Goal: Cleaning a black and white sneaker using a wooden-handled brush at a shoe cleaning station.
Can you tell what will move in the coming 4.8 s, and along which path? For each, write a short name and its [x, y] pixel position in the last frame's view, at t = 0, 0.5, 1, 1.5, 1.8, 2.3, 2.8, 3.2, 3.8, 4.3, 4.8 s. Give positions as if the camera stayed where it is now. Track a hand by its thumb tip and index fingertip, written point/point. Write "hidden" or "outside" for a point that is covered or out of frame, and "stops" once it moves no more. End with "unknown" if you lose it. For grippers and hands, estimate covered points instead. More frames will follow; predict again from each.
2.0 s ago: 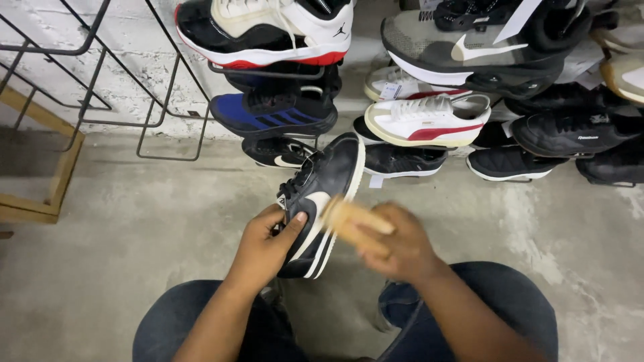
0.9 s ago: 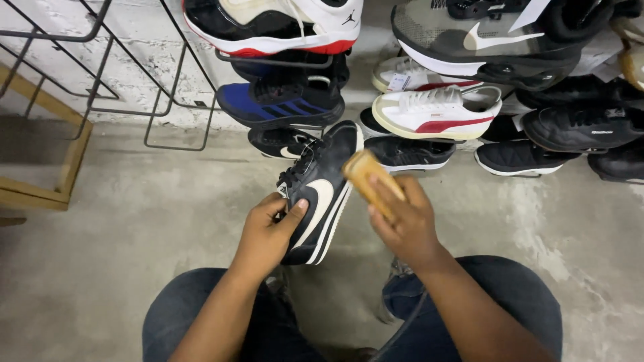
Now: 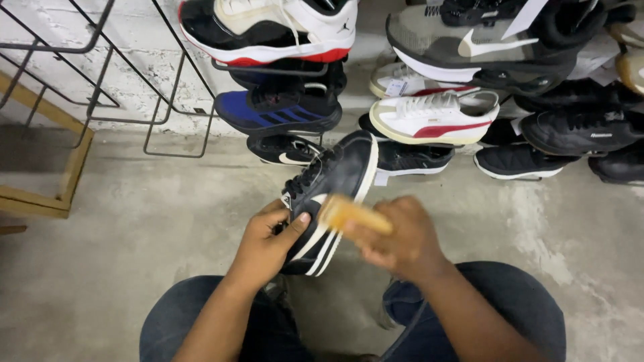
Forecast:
black and white Nike sneaker: [328, 201] [319, 205] [321, 201] [330, 205] [332, 206] [341, 205] [343, 203] [341, 208] [332, 208] stops
wooden shoe brush: [355, 220] [389, 176] [397, 176] [367, 214] [366, 194] [344, 227] [354, 222] [346, 217] [392, 177] [373, 214] [381, 189]
left hand: [310, 213]/[295, 238] [301, 213]/[291, 238] [302, 212]/[288, 240] [313, 218]/[293, 239] [318, 222]/[302, 241] [321, 227]/[305, 244] [317, 226]/[298, 245] [322, 232]/[309, 242] [315, 224]/[293, 242] [310, 220]/[291, 239] [307, 221]/[288, 240]
right hand: [361, 232]/[358, 218] [383, 203]/[384, 183] [394, 199]/[397, 173] [370, 227]/[369, 210] [358, 217]/[356, 197] [353, 237]/[347, 225] [357, 236]/[350, 222] [354, 231]/[346, 213] [387, 194]/[390, 165] [377, 226]/[379, 204] [379, 214]/[383, 190]

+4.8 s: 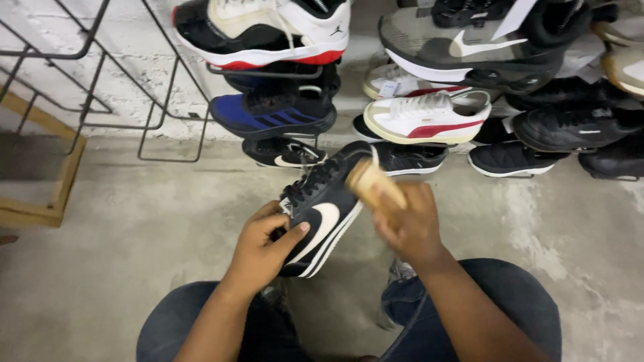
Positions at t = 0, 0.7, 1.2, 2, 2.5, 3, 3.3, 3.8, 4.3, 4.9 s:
black and white Nike sneaker: [324, 207] [329, 210] [329, 207] [344, 214] [305, 207] [303, 207] [302, 205] [309, 215] [332, 219] [313, 210]
wooden shoe brush: [376, 189] [375, 217] [373, 195] [420, 171] [380, 193] [357, 213] [385, 187] [396, 188] [371, 180] [359, 210]
left hand: [303, 223]/[285, 243] [311, 224]/[288, 246] [308, 225]/[286, 245] [309, 213]/[302, 228] [280, 202]/[274, 233] [272, 201]/[268, 237] [269, 199]/[264, 238] [266, 199]/[262, 241] [279, 206]/[282, 234] [295, 199]/[323, 195]
right hand: [375, 215]/[378, 190] [383, 234]/[383, 212] [372, 219]/[376, 196] [416, 173]/[414, 151] [380, 217]/[379, 199] [357, 231]/[356, 212] [383, 211]/[388, 180] [400, 208]/[404, 176] [394, 204]/[377, 185] [353, 232]/[368, 193]

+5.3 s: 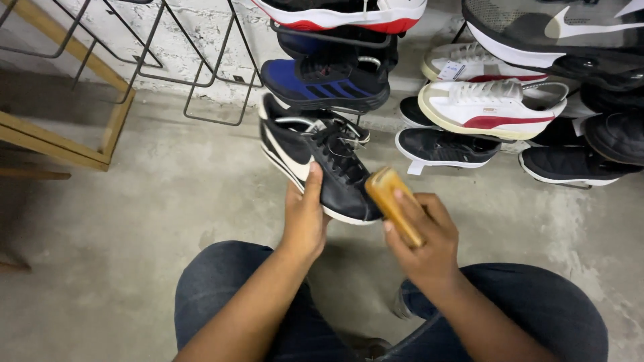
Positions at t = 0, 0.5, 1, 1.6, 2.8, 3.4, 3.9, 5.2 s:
black and white Nike sneaker: [320, 164] [321, 158] [311, 154] [322, 163] [323, 164] [335, 162] [341, 163] [358, 176]
wooden shoe brush: [395, 207] [405, 223] [402, 207] [378, 230] [411, 197] [401, 213] [416, 198] [416, 190]
left hand: [312, 166]/[316, 152] [302, 167]/[319, 152] [300, 162]/[318, 155] [300, 160]/[329, 156] [304, 165]/[332, 159] [329, 173]/[334, 169] [336, 178]/[334, 166] [364, 196]/[346, 168]
right hand: [391, 223]/[398, 197] [396, 236]/[406, 213] [394, 223]/[402, 202] [380, 243]/[386, 223] [401, 217]/[415, 190] [392, 230]/[397, 206] [404, 216]/[413, 194] [407, 208]/[416, 185]

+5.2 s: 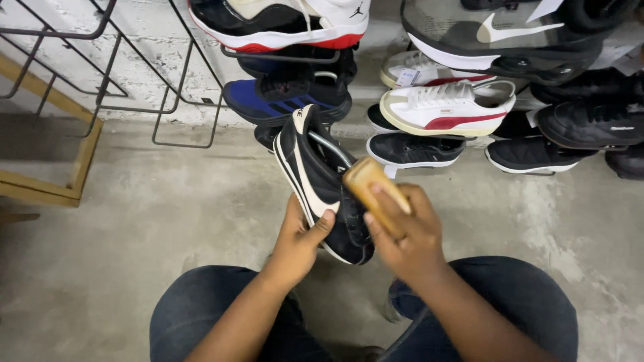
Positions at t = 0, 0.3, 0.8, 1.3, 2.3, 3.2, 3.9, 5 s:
black and white Nike sneaker: [324, 187] [329, 190] [338, 206] [328, 208] [320, 201] [305, 186] [313, 190] [335, 193]
wooden shoe brush: [377, 196] [376, 208] [402, 194] [380, 207] [365, 227] [375, 211] [373, 212] [415, 188]
left hand: [330, 206]/[313, 180] [325, 201]/[321, 180] [312, 199]/[334, 198] [308, 194]/[335, 203] [302, 184]/[332, 191] [282, 182]/[297, 187] [294, 186]/[303, 182] [319, 210]/[319, 183]
right hand: [372, 214]/[375, 191] [370, 224]/[375, 197] [400, 213]/[412, 179] [381, 222]/[390, 188] [373, 243]/[372, 219] [372, 231]/[367, 206] [372, 231]/[367, 207] [409, 208]/[416, 179]

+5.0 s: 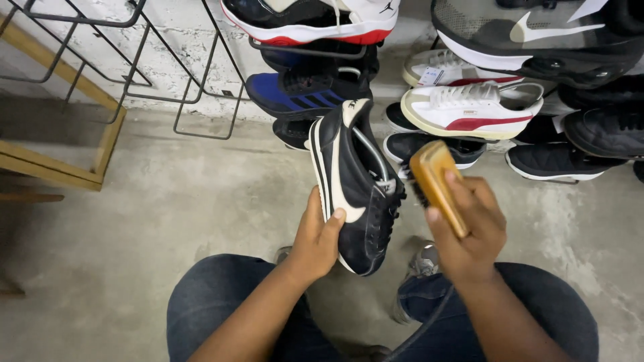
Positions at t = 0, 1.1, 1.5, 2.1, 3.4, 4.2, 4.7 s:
black and white Nike sneaker: [354, 189] [348, 200] [333, 196] [336, 199] [327, 186] [332, 189] [355, 231]
wooden shoe brush: [438, 188] [398, 223] [386, 238] [384, 241] [369, 249] [410, 199] [467, 166]
left hand: [338, 205]/[339, 178] [320, 195]/[354, 199] [303, 193]/[349, 196] [310, 193]/[352, 197] [301, 188]/[329, 190] [303, 185]/[331, 183] [340, 178]/[360, 181]
right hand: [430, 207]/[439, 178] [399, 243]/[406, 215] [388, 253]/[390, 230] [382, 260]/[393, 240] [368, 266]/[371, 243] [412, 217]/[429, 179] [463, 178]/[458, 149]

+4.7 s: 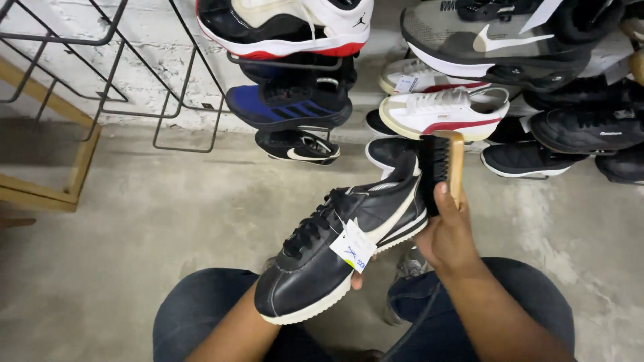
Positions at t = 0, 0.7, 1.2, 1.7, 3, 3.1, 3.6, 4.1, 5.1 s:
black and white Nike sneaker: [342, 239] [341, 223] [316, 212] [331, 232] [339, 234] [341, 233] [344, 233] [342, 232] [332, 228]
wooden shoe brush: [445, 171] [413, 184] [387, 205] [398, 195] [360, 226] [374, 207] [368, 218] [382, 202] [374, 200]
left hand: [325, 188]/[345, 190] [318, 223]/[309, 174] [289, 210]/[282, 185] [301, 204]/[306, 184] [329, 214]/[327, 191] [327, 212]/[327, 190] [326, 210]/[328, 188] [322, 205]/[321, 184] [307, 191]/[306, 178]
right hand: [441, 182]/[435, 155] [398, 191]/[401, 189] [370, 216]/[377, 214] [396, 220]/[409, 181] [370, 250]/[363, 219] [377, 238]/[373, 207] [375, 244]/[367, 216] [386, 233]/[385, 197] [375, 228]/[370, 194]

